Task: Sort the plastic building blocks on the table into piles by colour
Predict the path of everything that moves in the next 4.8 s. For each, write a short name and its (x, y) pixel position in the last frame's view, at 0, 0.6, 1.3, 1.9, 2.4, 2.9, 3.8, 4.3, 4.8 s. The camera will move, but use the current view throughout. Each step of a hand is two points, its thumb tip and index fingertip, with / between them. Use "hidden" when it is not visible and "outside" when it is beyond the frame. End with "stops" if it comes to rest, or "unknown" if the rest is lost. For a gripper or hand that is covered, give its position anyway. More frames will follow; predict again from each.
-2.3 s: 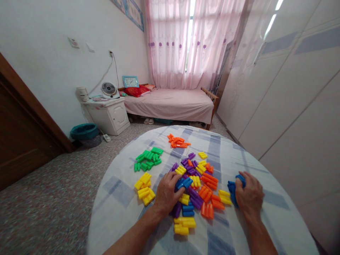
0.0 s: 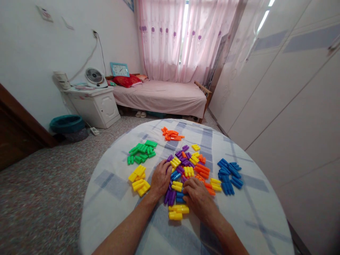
blue block: (180, 198) (232, 169) hidden hidden hidden hidden hidden hidden hidden
blue block: (176, 176) (176, 176) (176, 176) (175, 176) (207, 162) (236, 174) hidden hidden hidden
long purple block: hidden hidden hidden hidden (170, 158) (170, 158) (169, 162) (136, 170) (123, 181)
left hand: (170, 167)/(172, 163) (170, 167)/(172, 164) (169, 167)/(172, 163) (168, 168)/(172, 164) (169, 167)/(172, 163) (168, 167)/(171, 163) (169, 165)/(172, 159) (134, 168)/(136, 164) (125, 177)/(127, 169)
right hand: (185, 196)/(183, 196) (228, 168)/(228, 170) (197, 176)/(194, 175) (182, 178)/(177, 175) (209, 169)/(210, 167) (237, 172)/(237, 172) (239, 173)/(240, 171) stops

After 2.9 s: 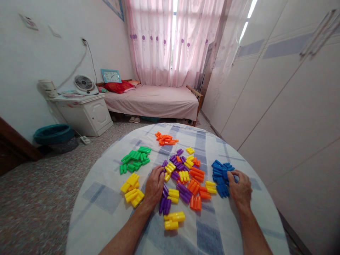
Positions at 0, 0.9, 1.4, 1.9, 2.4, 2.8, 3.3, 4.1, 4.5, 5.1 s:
long purple block: (164, 164) (164, 168) (128, 180) (114, 194) (109, 196) (109, 196) (109, 196) (111, 188) (127, 197) (150, 227)
short purple block: hidden hidden (155, 180) (155, 180) (156, 180) (146, 184) (119, 202) (111, 200) (119, 218) (139, 247)
left hand: (163, 173)/(166, 168) (164, 171)/(166, 165) (127, 178)/(129, 173) (117, 188)/(119, 179) (155, 185)/(161, 178) (144, 189)/(152, 177) (118, 208)/(124, 192) (115, 202)/(118, 191) (122, 221)/(129, 207) (128, 182)/(126, 169)

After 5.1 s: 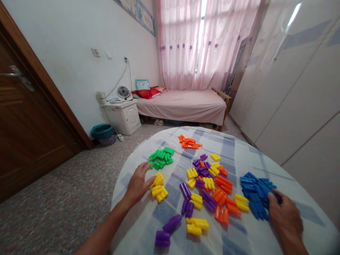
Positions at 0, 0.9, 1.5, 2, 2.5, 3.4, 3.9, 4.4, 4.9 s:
bunch of green blocks: (161, 157) (169, 152) (165, 153) stops
small purple block: hidden hidden hidden hidden hidden (197, 163) (197, 162) (181, 182) (183, 190)
left hand: (154, 177)/(153, 166) (169, 160)/(165, 145) unknown

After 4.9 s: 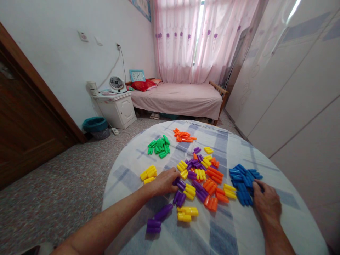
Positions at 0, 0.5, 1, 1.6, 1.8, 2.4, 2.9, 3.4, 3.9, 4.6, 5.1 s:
yellow block: (148, 172) (148, 172) (148, 172) (151, 169) (152, 168) (154, 162) (154, 162) (154, 162) (154, 162) hidden hidden
small purple block: (176, 181) (155, 199) (154, 200) stops
long purple block: (181, 184) (168, 200) (168, 198) (165, 198) (165, 198) (165, 198) (157, 191) stops
purple block: (179, 198) (179, 198) (179, 198) (179, 198) (179, 198) (179, 198) (175, 195) hidden hidden (171, 193) (171, 193)
pair of yellow blocks: (150, 181) (150, 181) (150, 181) (150, 186) (151, 184) (155, 172) stops
handful of yellow blocks: (186, 213) (186, 213) (186, 213) (186, 213) (186, 213) (186, 213) (186, 213) (186, 213) (193, 203) (146, 162) (149, 163)
left hand: (177, 188)/(181, 182) (159, 203)/(160, 200) (166, 228)/(169, 200) (154, 191)/(156, 172) (155, 192)/(158, 171) (170, 207)/(175, 186) (177, 219)/(181, 204) (186, 230)/(195, 197) (194, 216)/(196, 196) (150, 164)/(147, 158) (150, 163)/(147, 156)

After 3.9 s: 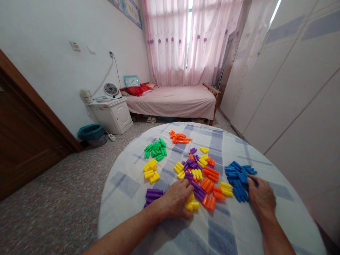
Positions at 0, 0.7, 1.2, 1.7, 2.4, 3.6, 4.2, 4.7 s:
handful of yellow blocks: (191, 203) (142, 166) (146, 167) stops
small bunch of yellow blocks: (180, 170) (180, 170) (180, 170) (180, 170) (182, 175) (151, 166) hidden hidden
left hand: (193, 216)/(193, 196) (147, 167)/(144, 162) (146, 167)/(144, 160) (176, 176)/(176, 159) (182, 181)/(182, 173) (151, 170)/(152, 163) (135, 165)/(135, 161) (131, 162)/(138, 161)
right hand: (250, 178)/(249, 176) (250, 177)/(249, 176) (249, 178)/(249, 176) (249, 178)/(249, 176) (250, 178)/(249, 176) (249, 178)/(249, 176) (253, 178)/(253, 174) (204, 188)/(203, 180)

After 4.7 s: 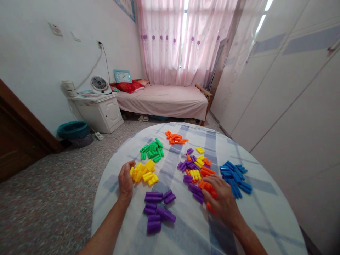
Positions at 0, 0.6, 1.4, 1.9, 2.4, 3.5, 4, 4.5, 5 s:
orange block: (210, 207) (210, 207) (210, 207) (210, 207) (210, 207) (210, 203) (209, 194) (196, 161) (188, 142)
left hand: (127, 164)/(134, 163) (128, 165)/(133, 161) (127, 164)/(132, 160) (128, 166)/(132, 161) (128, 166)/(131, 161) (130, 166)/(133, 162) (132, 166)/(135, 163) stops
right hand: (204, 189)/(202, 181) (232, 186)/(230, 180) (223, 191)/(219, 180) (238, 189)/(236, 181) (219, 191)/(218, 183) (209, 209)/(209, 192) (210, 198)/(209, 190) unknown

